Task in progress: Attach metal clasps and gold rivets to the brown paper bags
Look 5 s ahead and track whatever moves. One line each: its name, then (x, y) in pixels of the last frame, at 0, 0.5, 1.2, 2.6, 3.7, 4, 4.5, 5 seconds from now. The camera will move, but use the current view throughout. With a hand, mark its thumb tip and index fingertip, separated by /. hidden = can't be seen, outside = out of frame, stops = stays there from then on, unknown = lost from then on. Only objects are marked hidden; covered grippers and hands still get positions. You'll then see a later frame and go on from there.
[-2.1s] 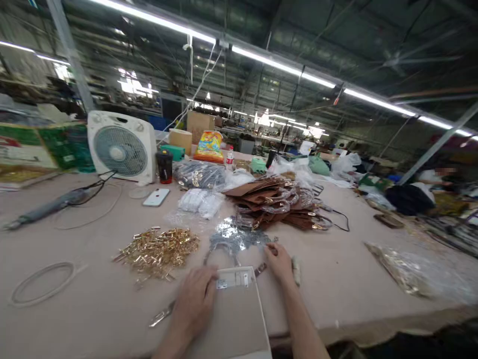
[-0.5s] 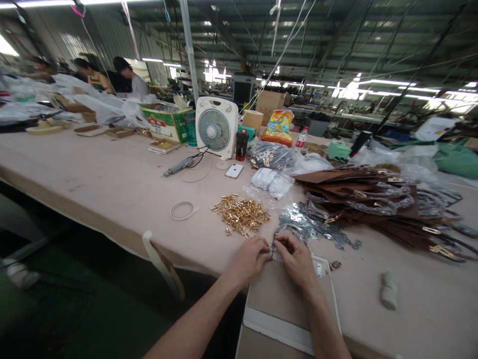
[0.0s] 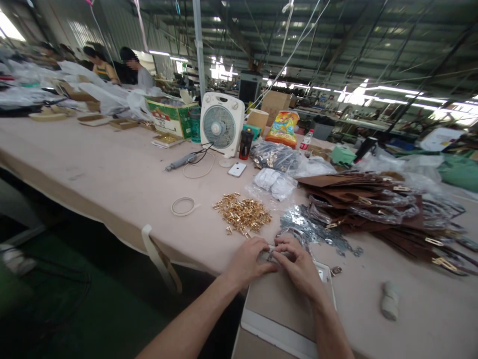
beige bag panel with white trim and brown straps: (284, 311) (285, 308) (285, 306) (296, 315) (296, 308) (295, 309) stops
small hand tool with a thick grey handle: (390, 300) (390, 300) (390, 300) (399, 298) (341, 257) (336, 261) (350, 279) (341, 283)
left hand: (277, 271)/(274, 253) (278, 269)/(274, 254) (277, 267)/(274, 251) (327, 299)/(331, 282) (326, 293)/(327, 282) (328, 293)/(325, 283) (335, 301)/(326, 268) (333, 300)/(327, 269)
right hand: (275, 252)/(275, 255) (272, 249)/(272, 253) (272, 252)/(271, 253) (409, 293)/(407, 285) (353, 241)/(347, 254) (344, 247)/(339, 260) (377, 270)/(363, 277) (359, 276)/(342, 282)

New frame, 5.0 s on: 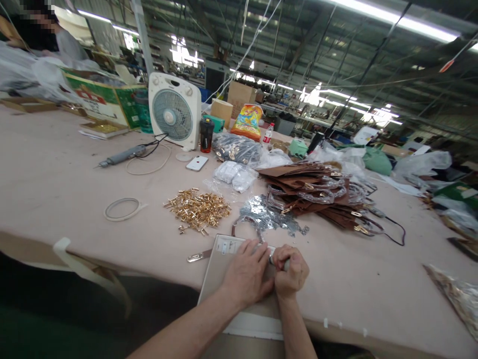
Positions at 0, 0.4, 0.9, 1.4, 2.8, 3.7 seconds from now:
small hand tool with a thick grey handle: (284, 263) (284, 253) (289, 249) (290, 261) (254, 257) (253, 246)
left hand: (277, 281)/(274, 253) (278, 282)/(271, 249) (278, 283)/(271, 249) (263, 272)/(263, 241) (243, 258)/(249, 252) (242, 256)/(247, 251)
right hand: (294, 255)/(281, 263) (301, 232)/(291, 245) (298, 231)/(290, 245) (308, 244)/(301, 255) (274, 247)/(268, 261) (256, 228)/(251, 245)

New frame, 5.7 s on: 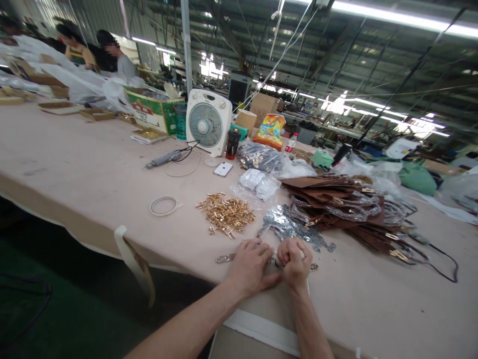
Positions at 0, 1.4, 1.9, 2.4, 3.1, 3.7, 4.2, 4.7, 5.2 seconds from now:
beige bag panel with white trim and brown straps: (263, 307) (260, 308) (260, 307) (262, 306) (269, 303) (275, 302) (280, 296) (270, 306) (260, 305)
small hand tool with a thick grey handle: hidden (279, 247) (288, 253) (279, 250) (293, 253) (262, 234) (257, 250) (260, 255) (259, 244)
left hand: (282, 278)/(277, 256) (283, 277)/(274, 253) (281, 276)/(275, 253) (279, 276)/(275, 255) (245, 252)/(248, 239) (247, 254)/(251, 242) (250, 261)/(256, 250) (251, 266)/(254, 254) (256, 276)/(255, 249)

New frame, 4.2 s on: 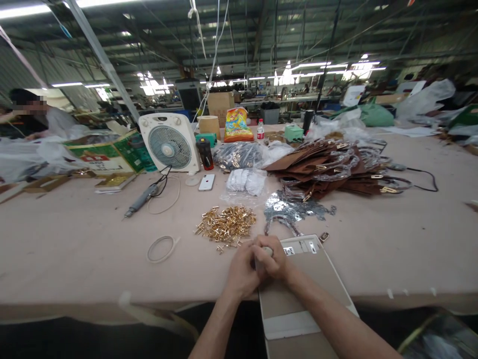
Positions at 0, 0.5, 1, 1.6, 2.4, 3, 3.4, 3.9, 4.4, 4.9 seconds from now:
beige bag panel with white trim and brown straps: (302, 299) (298, 311) (288, 316) (291, 309) (311, 310) (242, 307) (242, 307) (242, 307) (296, 331) (316, 339)
small hand tool with a thick grey handle: (267, 254) (272, 257) (269, 247) (267, 250) (374, 245) hidden hidden hidden (379, 243) (379, 243)
long cream strip of tape: (155, 321) (155, 321) (155, 321) (155, 321) (155, 321) (155, 321) (140, 296) (155, 348) (213, 263) (221, 323)
left hand: (266, 265)/(267, 251) (270, 268)/(267, 255) (278, 276)/(266, 249) (273, 270)/(267, 251) (270, 264)/(264, 242) (252, 272)/(241, 253) (102, 340)/(103, 330) (106, 323)/(117, 322) (207, 287)/(211, 285) (305, 281)/(308, 284)
right hand: (252, 247)/(259, 258) (263, 248)/(268, 264) (266, 223)/(270, 240) (261, 233)/(266, 250) (369, 211)/(372, 223) unknown

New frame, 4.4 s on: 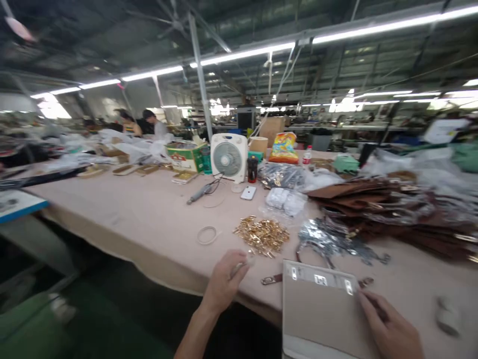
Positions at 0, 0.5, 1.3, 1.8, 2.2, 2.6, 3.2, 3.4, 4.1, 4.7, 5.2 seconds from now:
beige bag panel with white trim and brown straps: (323, 321) (340, 336) (341, 339) (340, 340) (338, 342) (334, 340) (337, 339) (336, 338) (333, 334) (339, 344) (329, 337)
long cream strip of tape: (245, 261) (241, 319) (242, 319) (241, 318) (240, 319) (240, 320) (242, 316) (242, 315) (241, 314) (242, 314) (236, 321)
left hand: (249, 268)/(251, 268) (337, 309)/(340, 313) (337, 306)/(342, 315) (337, 306)/(345, 312) (337, 304)/(344, 311) (333, 299)/(337, 309) (336, 303)/(339, 312) (335, 303)/(338, 312) (337, 302)/(340, 310) (332, 308)/(328, 269) (324, 312)/(329, 272)
right hand: (363, 299)/(363, 297) (375, 301)/(368, 294) (345, 309)/(341, 311) (345, 308)/(341, 307) (345, 307)/(342, 310) (355, 322)/(352, 327) (359, 281)/(358, 287) (356, 279)/(358, 286) (350, 282)/(347, 268) (357, 272)/(356, 269) (332, 306)/(322, 293)

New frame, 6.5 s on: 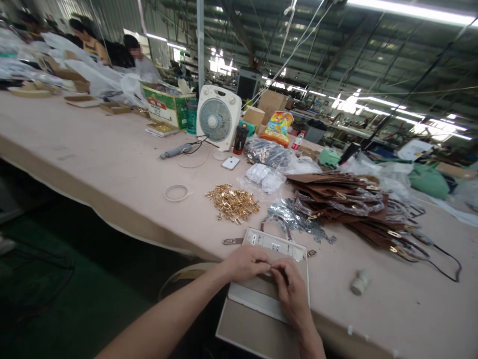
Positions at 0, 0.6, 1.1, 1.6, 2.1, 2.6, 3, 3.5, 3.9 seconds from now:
long cream strip of tape: (188, 271) (192, 269) (187, 268) (187, 268) (190, 265) (188, 269) (235, 231) (186, 273) (189, 273)
left hand: (269, 268)/(269, 275) (274, 269)/(274, 274) (273, 268)/(274, 272) (272, 267)/(272, 273) (272, 263)/(274, 267) (264, 264)/(272, 240) (246, 233)/(247, 211) (257, 267)/(273, 240) (261, 269)/(274, 242)
right hand: (274, 271)/(271, 275) (284, 240)/(280, 244) (277, 240)/(274, 245) (275, 243)/(275, 233) (279, 235)/(276, 233) (282, 255)/(279, 247) (274, 254)/(272, 250) (271, 266)/(270, 253) (267, 266)/(262, 263)

